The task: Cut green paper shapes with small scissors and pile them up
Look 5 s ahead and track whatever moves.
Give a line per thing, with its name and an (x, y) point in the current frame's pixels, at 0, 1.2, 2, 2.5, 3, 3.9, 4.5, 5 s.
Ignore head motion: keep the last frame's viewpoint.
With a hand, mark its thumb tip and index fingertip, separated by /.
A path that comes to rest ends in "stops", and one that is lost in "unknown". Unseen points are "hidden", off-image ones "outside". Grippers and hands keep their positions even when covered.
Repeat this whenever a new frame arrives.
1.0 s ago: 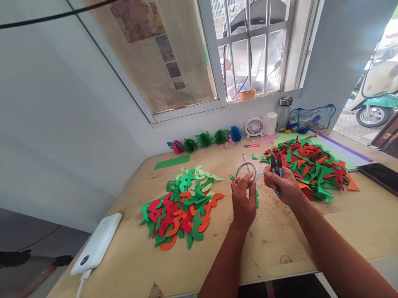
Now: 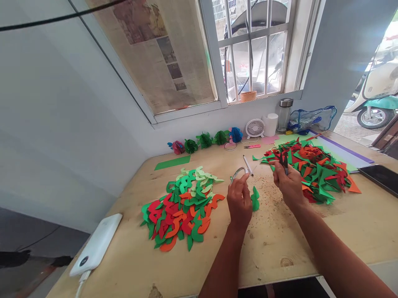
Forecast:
roll of thin white tape: (240, 176) (245, 177) (247, 177) stops
small black and blue scissors: (285, 164) (262, 177) (260, 173) (259, 173) stops
right hand: (273, 163)/(268, 165) (261, 171)/(254, 183) (259, 172)/(258, 185) (257, 175)/(255, 184) (257, 176)/(254, 184) (255, 176)/(258, 185) (254, 179)/(261, 188) (254, 178)/(261, 188)

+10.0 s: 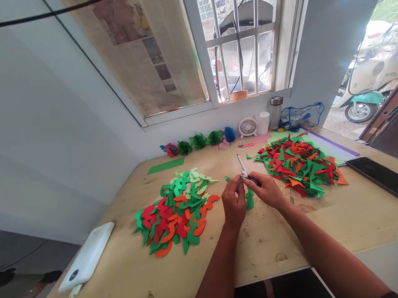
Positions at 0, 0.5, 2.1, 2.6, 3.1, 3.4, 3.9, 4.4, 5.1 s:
roll of thin white tape: (241, 179) (241, 179) (241, 179) (253, 179) (264, 178) (270, 178) stops
small black and blue scissors: (252, 179) (251, 179) (252, 175) (258, 171) (257, 172) (252, 174) (248, 180) (247, 182) (246, 183)
left hand: (242, 184)/(244, 176) (243, 184)/(247, 177) (241, 181)/(240, 173) (259, 174)/(258, 174) unknown
right hand: (244, 181)/(250, 188) (244, 182)/(251, 188) (247, 178)/(252, 181) (253, 174)/(255, 175) (252, 174)/(256, 177) (247, 177)/(253, 180) (244, 184)/(250, 185) stops

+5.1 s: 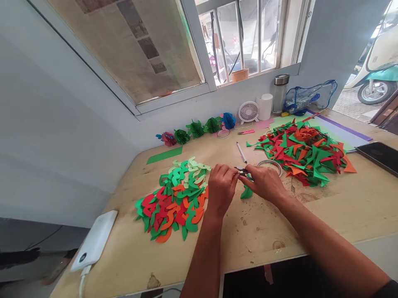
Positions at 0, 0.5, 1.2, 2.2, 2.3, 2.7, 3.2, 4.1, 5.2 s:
small black and blue scissors: (244, 173) (245, 175) (245, 176) (252, 167) (252, 166) (259, 164) hidden hidden hidden
right hand: (241, 176)/(248, 176) (241, 178)/(247, 178) (241, 178)/(247, 178) (249, 171)/(255, 170) (251, 169)/(257, 169) (258, 168)/(263, 166) (253, 163)/(255, 167) (243, 173)/(244, 181) (245, 173)/(244, 178)

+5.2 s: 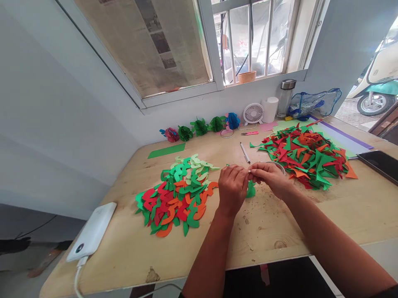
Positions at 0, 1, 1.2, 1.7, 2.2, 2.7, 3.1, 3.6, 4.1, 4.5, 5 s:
small piece of white tape: (249, 171) (248, 172) (247, 173) (247, 175) (247, 172) (247, 173) (248, 173) (251, 171) (252, 167) stops
left hand: (247, 175)/(250, 174) (247, 175)/(249, 176) (245, 175)/(247, 178) (242, 173)/(244, 176) (242, 172)/(244, 175) (248, 173)/(248, 178) (249, 173)/(249, 179) (238, 168)/(241, 171) (221, 172)/(224, 172) (250, 183)/(250, 184) (252, 188)/(251, 187)
right hand: (250, 172)/(249, 177) (249, 175)/(249, 178) (249, 177)/(248, 180) (249, 177)/(249, 181) (248, 173)/(248, 176) (246, 171)/(250, 178) (247, 170)/(251, 177) (250, 169)/(255, 176) (252, 165)/(256, 172) stops

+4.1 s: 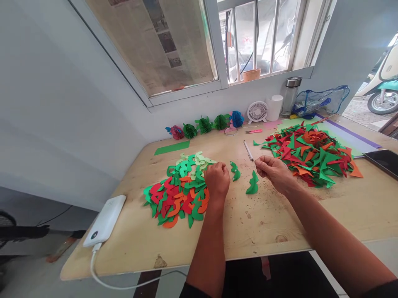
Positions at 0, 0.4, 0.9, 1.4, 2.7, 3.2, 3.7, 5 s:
curved green paper cutout: (252, 184) (252, 184) (254, 181) (250, 179) (251, 184) (245, 178) (246, 180) (238, 177)
left hand: (224, 168)/(227, 168) (253, 180)/(252, 180) (254, 185)/(253, 184) (252, 178)/(253, 172) (256, 180)/(259, 183) (257, 174)/(254, 176) (260, 174)/(257, 177) (252, 170)/(251, 173)
right hand: (255, 161)/(259, 169) (257, 159)/(260, 167) (256, 159)/(260, 167) (257, 159)/(260, 167) (252, 166)/(250, 170) (257, 160)/(255, 163) (256, 160)/(254, 164) (250, 166)/(250, 171)

